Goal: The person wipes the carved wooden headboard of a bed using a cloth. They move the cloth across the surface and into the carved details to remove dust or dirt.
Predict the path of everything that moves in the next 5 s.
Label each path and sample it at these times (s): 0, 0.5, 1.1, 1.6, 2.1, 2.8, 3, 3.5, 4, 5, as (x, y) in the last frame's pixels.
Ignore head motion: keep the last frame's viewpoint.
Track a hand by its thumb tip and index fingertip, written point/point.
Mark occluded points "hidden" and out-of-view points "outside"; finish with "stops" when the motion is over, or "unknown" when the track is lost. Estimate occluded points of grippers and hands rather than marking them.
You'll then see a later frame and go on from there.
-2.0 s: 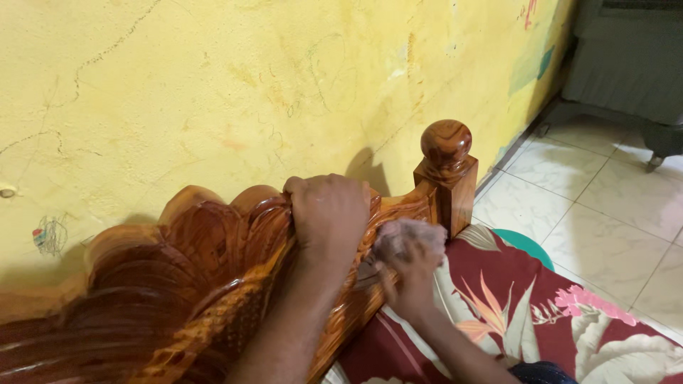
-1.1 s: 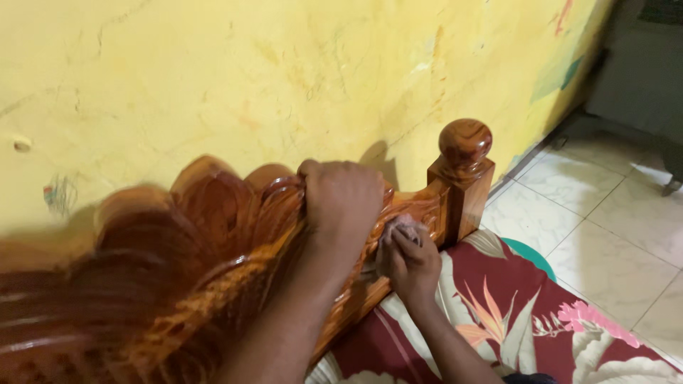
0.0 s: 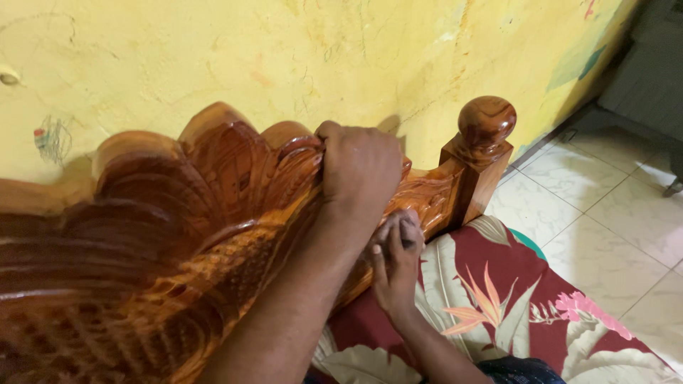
small pinkish-grey cloth: (399, 226) (402, 238) (377, 244) (392, 251) (406, 241) (415, 216) (432, 218) (408, 237) (415, 241) (452, 212)
left hand: (389, 142)/(369, 160) (385, 146)/(370, 162) (404, 153)/(367, 167) (399, 162)/(392, 164) (393, 166)/(396, 166) (400, 167)/(398, 162) (406, 183)/(398, 163) (405, 186)/(394, 170) (414, 196)/(396, 170) (411, 199)/(393, 170)
right hand: (379, 250)/(392, 228) (347, 286)/(365, 254) (373, 270)/(372, 242) (398, 234)/(398, 224) (412, 227)/(409, 224) (421, 229)/(427, 209) (432, 221)/(440, 203) (419, 240)/(423, 224) (424, 227)/(434, 217) (433, 222)/(441, 205)

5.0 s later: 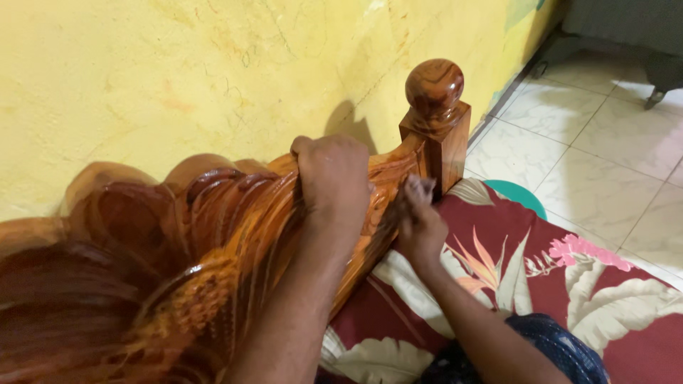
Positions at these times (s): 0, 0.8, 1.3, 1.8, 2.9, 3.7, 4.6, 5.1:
small pinkish-grey cloth: (416, 192) (392, 207) (388, 204) (404, 191) (422, 193) (422, 191) (411, 196) (410, 182)
left hand: (364, 193)/(336, 169) (358, 185)/(337, 165) (344, 169)/(338, 163) (337, 166)/(335, 164) (350, 176)/(336, 163) (334, 162)/(334, 158) stops
right hand: (399, 206)/(404, 187) (388, 216)/(398, 196) (393, 207)/(395, 190) (376, 226)/(387, 192) (402, 194)/(428, 168) (420, 188)/(433, 174) (418, 190)/(424, 170) (420, 184)/(426, 165)

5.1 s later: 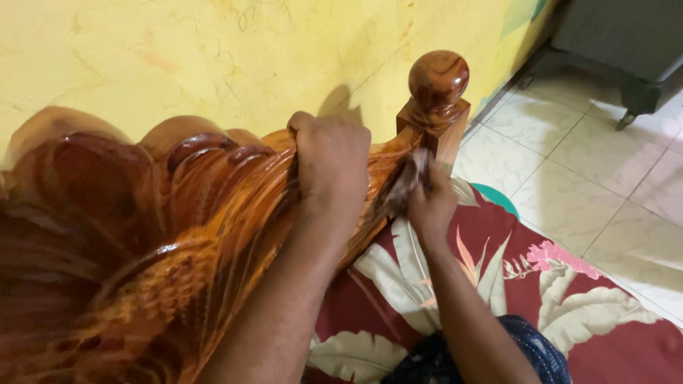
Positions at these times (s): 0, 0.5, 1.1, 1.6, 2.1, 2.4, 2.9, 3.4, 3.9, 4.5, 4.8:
small pinkish-grey cloth: (408, 177) (411, 162) (421, 189) (421, 192) (418, 190) (416, 203) (385, 226) (414, 205) (405, 216) (389, 222) (381, 235)
left hand: (335, 146)/(335, 142) (337, 148)/(337, 143) (347, 159)/(340, 150) (342, 152)/(339, 149) (341, 155)/(335, 153) (341, 153)/(336, 154) (338, 145)/(339, 145) (332, 151)/(326, 153) (338, 145)/(339, 144) (309, 167)/(329, 143) (333, 139)/(337, 134)
right hand: (417, 180)/(426, 160) (428, 167)/(435, 166) (436, 177)/(438, 174) (427, 189)/(428, 178) (397, 199)/(403, 183) (391, 210)/(399, 204) (375, 247)/(383, 246) (401, 213)/(406, 219) (396, 227)/(393, 222) (377, 236)/(374, 228) (352, 267)/(350, 262)

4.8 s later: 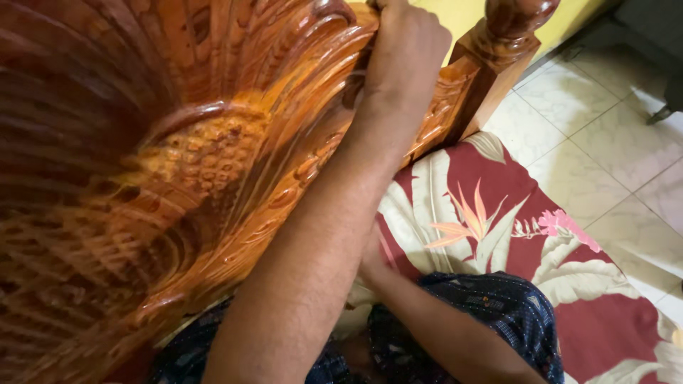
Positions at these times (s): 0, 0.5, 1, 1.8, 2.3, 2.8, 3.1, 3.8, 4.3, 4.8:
small pinkish-grey cloth: (407, 173) (391, 189) (424, 158) (408, 173) (395, 187) (454, 121) (418, 149) (450, 110) (432, 140) (454, 134)
left hand: (403, 40)/(409, 36) (398, 49)/(400, 45) (408, 56)/(405, 57) (415, 54)/(410, 48) (411, 50)/(410, 50) (417, 51)/(413, 49) (420, 54)/(414, 45) (430, 42)/(423, 44) (422, 60)/(422, 57) (430, 69)/(424, 57)
right hand: (367, 199)/(365, 195) (372, 198)/(376, 183) (426, 154)/(423, 151) (393, 173)/(398, 161) (395, 183)/(399, 156) (458, 128)/(466, 114) (420, 149)/(432, 128) (444, 137)/(463, 110) (414, 145)/(433, 126) (453, 138)/(466, 121)

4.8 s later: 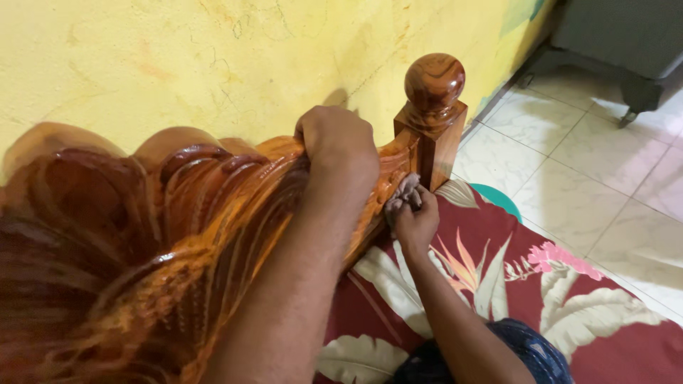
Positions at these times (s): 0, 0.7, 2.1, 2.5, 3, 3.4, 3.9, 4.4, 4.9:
small pinkish-grey cloth: (404, 194) (397, 193) (390, 226) (386, 222) (380, 224) (375, 225) (391, 211) (408, 193) (421, 198)
right hand: (404, 198)/(411, 181) (392, 205)/(395, 181) (377, 221)/(384, 208) (375, 226)/(382, 210) (358, 238)/(361, 221) (368, 229)/(376, 211) (388, 208)/(400, 197) (414, 195)/(421, 179) (422, 198)/(431, 186)

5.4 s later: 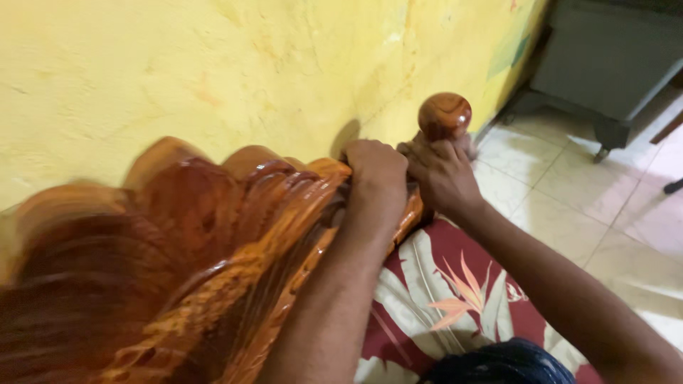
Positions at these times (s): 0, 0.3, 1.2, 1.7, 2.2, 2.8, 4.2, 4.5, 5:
small pinkish-grey cloth: (459, 147) (419, 169) (417, 172) (399, 170) (388, 171) (377, 178) (365, 181) (348, 183) (252, 153)
left hand: (387, 175)/(387, 169) (390, 181)/(389, 167) (319, 217)/(255, 181) (308, 212)/(262, 184) (304, 217)/(258, 188) (309, 202)/(279, 173) (312, 208)/(293, 172) (310, 217)/(301, 176) (171, 210)/(103, 181)
right hand: (423, 171)/(406, 152) (423, 186)/(409, 143) (433, 203)/(409, 154) (415, 199)/(401, 161) (402, 196)/(381, 159) (382, 209)/(365, 156) (373, 201)/(356, 131) (344, 140)/(325, 95) (257, 110)/(250, 40)

